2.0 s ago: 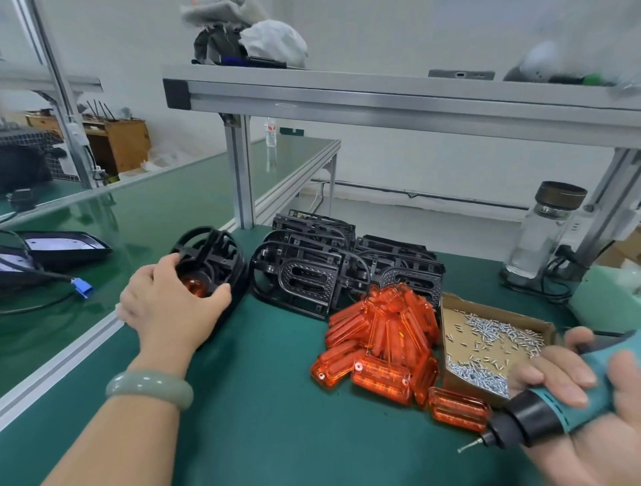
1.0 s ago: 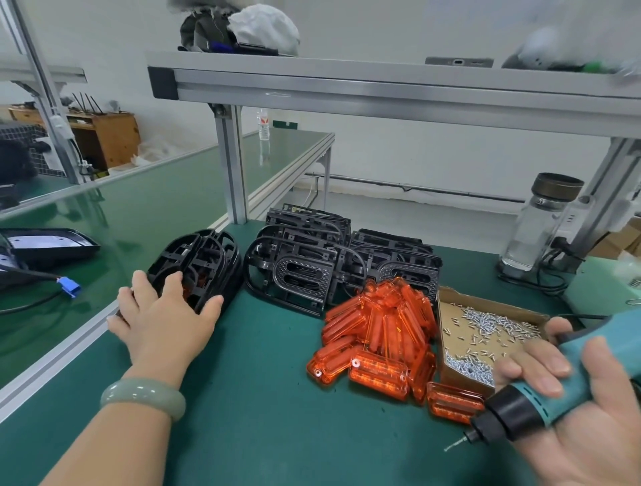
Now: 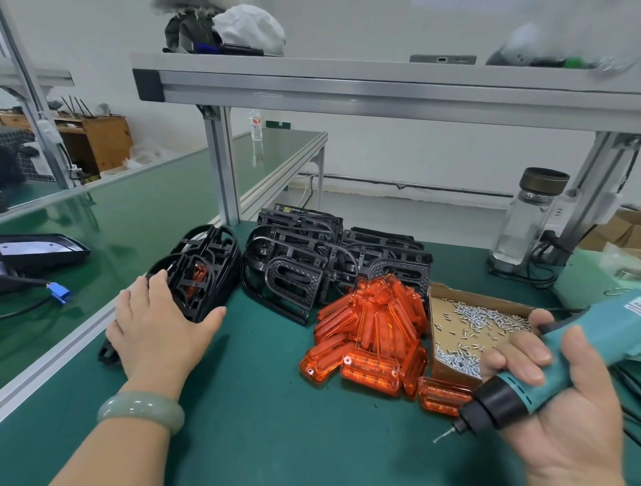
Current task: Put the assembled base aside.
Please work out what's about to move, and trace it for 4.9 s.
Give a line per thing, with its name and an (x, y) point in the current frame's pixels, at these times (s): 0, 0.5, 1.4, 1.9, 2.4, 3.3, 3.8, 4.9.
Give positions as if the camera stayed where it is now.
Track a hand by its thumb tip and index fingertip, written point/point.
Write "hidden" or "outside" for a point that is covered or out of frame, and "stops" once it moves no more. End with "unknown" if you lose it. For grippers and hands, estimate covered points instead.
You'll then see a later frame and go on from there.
teal electric screwdriver: (559, 361) (558, 358) (558, 355) (598, 363) (586, 366) (571, 361) stops
black base with fitted orange reflector: (165, 299) (158, 312) stops
black plastic base: (287, 275) (299, 267) (265, 272) (369, 454) (405, 470) stops
orange reflector: (371, 371) (371, 371) (371, 371) (371, 371) (371, 371) (366, 358) (369, 405) (378, 462)
left hand: (221, 309)/(161, 272) (313, 288)/(279, 245) (248, 247)/(235, 224) (339, 393)/(340, 377) (380, 409)/(371, 380) (358, 344)/(355, 344) (358, 380)/(358, 392) (381, 421)/(379, 410)
right hand: (586, 337)/(542, 312) (589, 342)/(539, 314) (546, 329)/(526, 321) (614, 329)/(571, 314) (590, 328)/(561, 317) (570, 329)/(544, 319) (568, 329)/(541, 320) (563, 328)/(538, 320)

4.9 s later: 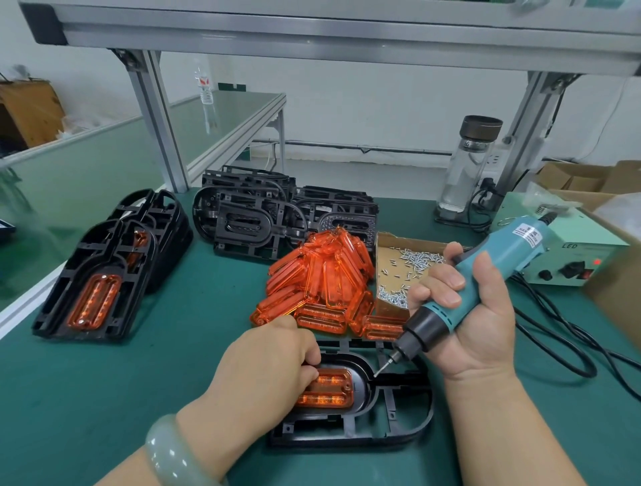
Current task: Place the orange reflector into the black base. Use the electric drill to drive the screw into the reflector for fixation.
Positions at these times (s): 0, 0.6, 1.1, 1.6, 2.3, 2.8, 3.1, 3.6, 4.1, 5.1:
teal electric screwdriver: (478, 280) (480, 279) (495, 276) (492, 274) (490, 273) (485, 277) (479, 278) (480, 286) (481, 296) (482, 297)
orange reflector: (322, 389) (338, 382) (335, 371) stops
left hand: (325, 354)/(324, 346) (341, 370)/(349, 363) (404, 263)/(416, 251) (421, 289)/(408, 288) (417, 286)/(417, 284) (373, 240)/(391, 234) (302, 254)/(309, 243) (324, 310)/(324, 295) (343, 315)/(351, 315) (347, 312)/(352, 334)
right hand: (476, 253)/(456, 247) (482, 254)/(461, 247) (502, 238)/(471, 240) (510, 246)/(468, 240) (510, 254)/(466, 241) (499, 247)/(460, 242) (479, 251)/(461, 247) (470, 251)/(461, 257) (478, 255)/(470, 269) (474, 255)/(466, 269)

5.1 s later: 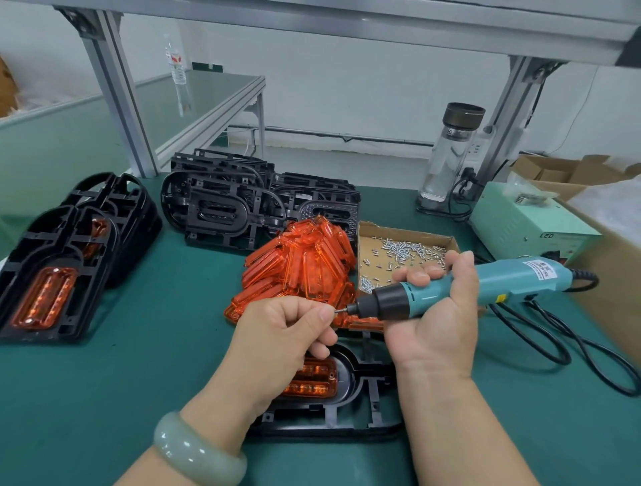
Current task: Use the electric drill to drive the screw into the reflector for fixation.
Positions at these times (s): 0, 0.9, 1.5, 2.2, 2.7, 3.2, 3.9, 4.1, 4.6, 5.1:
teal electric screwdriver: (466, 289) (479, 270) (474, 258) (466, 256) (463, 255) (456, 247) (434, 228) (430, 227) stops
small silver screw: (334, 312) (346, 341) (353, 355) (353, 363) (350, 367) (348, 371) stops
left hand: (328, 306)/(333, 329) (322, 388)/(329, 353) (333, 373)/(338, 360) (333, 369)/(336, 364) (333, 369)/(334, 365) (333, 369)/(336, 364) (332, 369)/(336, 359) (332, 368)/(336, 360) (333, 365)/(337, 358) (332, 367)/(335, 363)
right hand: (458, 246)/(450, 260) (457, 236)/(453, 244) (442, 240)/(436, 238) (429, 243)/(424, 240) (420, 243)/(416, 239) (408, 245)/(405, 240) (369, 254)/(370, 234) (375, 251)/(370, 233) (362, 257)/(369, 245) (365, 259)/(362, 235)

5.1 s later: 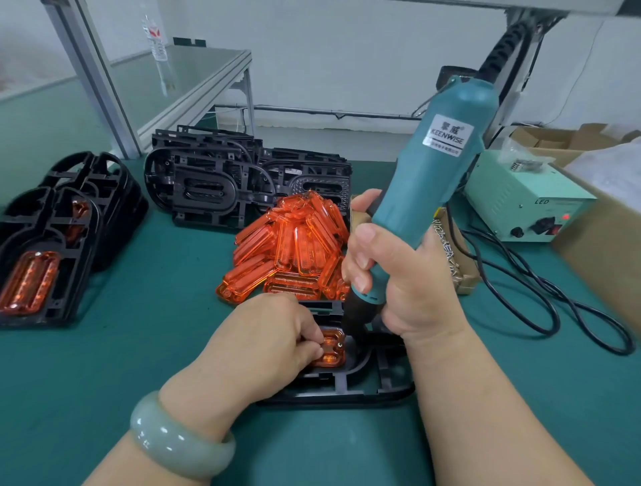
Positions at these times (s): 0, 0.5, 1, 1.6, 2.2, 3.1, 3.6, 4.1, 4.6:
teal electric screwdriver: (419, 190) (473, 185) (505, 211) (487, 211) (482, 214) (482, 218) (480, 219) (467, 236) (458, 253)
left hand: (326, 339)/(329, 335) (328, 338)/(331, 331) (348, 265)/(357, 265) (377, 248)/(376, 251) (376, 242)/(379, 247) (393, 221)/(404, 215) (389, 200)/(387, 205) (284, 260)/(288, 252) (304, 282)/(320, 273)
right hand: (354, 226)/(350, 202) (398, 206)/(397, 185) (465, 205)/(456, 192) (453, 204)/(439, 192) (451, 206)/(439, 192) (457, 206)/(444, 195) (460, 206)/(444, 196) (453, 209)/(446, 203) (460, 211)/(450, 222)

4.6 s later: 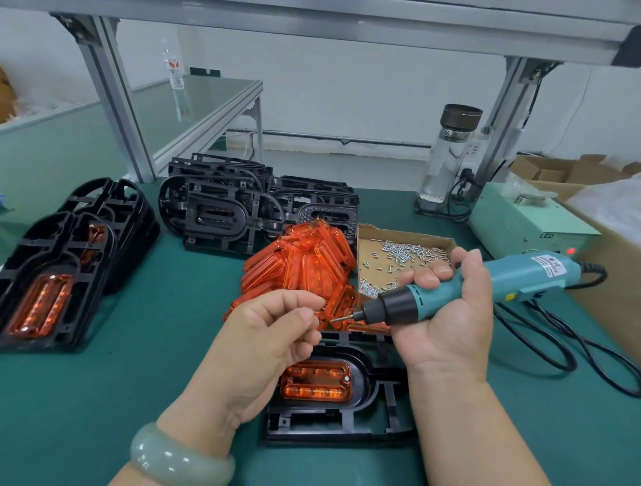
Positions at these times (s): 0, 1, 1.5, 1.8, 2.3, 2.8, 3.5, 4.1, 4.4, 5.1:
teal electric screwdriver: (466, 289) (468, 292) (469, 291) (469, 290) (471, 291) (471, 293) (477, 287) (448, 265) (446, 263) (420, 242)
black plastic base: (345, 390) (345, 390) (345, 390) (345, 390) (345, 390) (345, 390) (348, 389) (370, 394) stops
orange reflector: (316, 381) (316, 381) (316, 381) (316, 381) (316, 381) (316, 381) (321, 379) (350, 384) stops
small silver screw: (347, 379) (347, 379) (347, 379) (347, 379) (347, 379) (347, 379) (351, 379) (380, 382) (380, 382) hidden
small silver screw: hidden (335, 314) (337, 314) (337, 314) (339, 314) (338, 312) (340, 328) (329, 371) (327, 375) (324, 379)
left hand: (312, 313)/(329, 306) (329, 314)/(337, 323) (333, 313)/(343, 327) (331, 308)/(342, 328) (336, 318)/(347, 319) (330, 315)/(342, 316) (301, 398)/(304, 362) (334, 405)/(326, 365) stops
right hand: (468, 247)/(458, 258) (467, 247)/(458, 263) (467, 249)/(459, 263) (465, 246)/(455, 260) (467, 247)/(458, 263) (468, 248)/(458, 263) (468, 243)/(464, 258) (407, 246)/(410, 252) (403, 250)/(406, 251) (369, 247)/(369, 237)

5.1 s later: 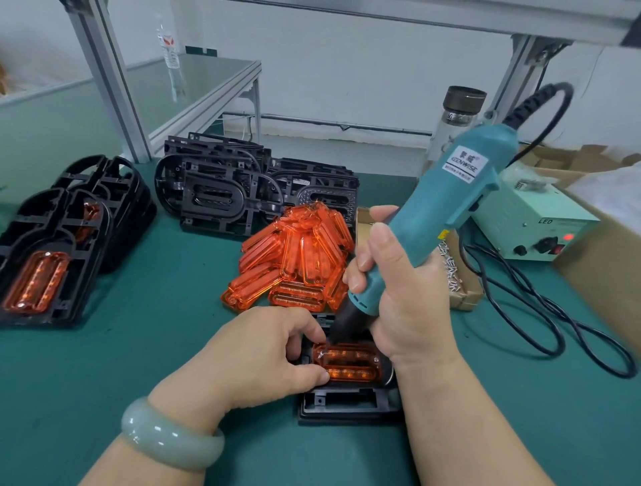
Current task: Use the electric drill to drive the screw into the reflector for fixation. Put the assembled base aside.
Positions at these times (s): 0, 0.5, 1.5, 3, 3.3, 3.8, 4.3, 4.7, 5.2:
teal electric screwdriver: (421, 220) (397, 210) (410, 222) (541, 256) (501, 258) (482, 257) (472, 259) (463, 256) (459, 257)
black plastic base: (366, 371) (366, 371) (366, 371) (323, 321) (190, 262) (166, 264) (140, 271) (137, 231) hidden
orange reflector: (347, 362) (347, 362) (347, 362) (294, 326) (174, 274) (146, 285) (121, 294) hidden hidden
left hand: (331, 378)/(322, 348) (336, 380)/(336, 358) (339, 379)/(323, 356) (319, 384)/(333, 278) (223, 283)/(200, 233) (203, 269)/(158, 241) (214, 238)/(174, 203) (221, 191)/(222, 150) (220, 176)/(226, 157)
right hand: (369, 224)/(369, 215) (343, 232)/(331, 210) (357, 240)/(356, 216) (554, 222)/(529, 209) (524, 222)/(497, 211) (492, 225)/(472, 218) (483, 228)/(466, 221) (477, 225)/(452, 217) (460, 229)/(446, 221)

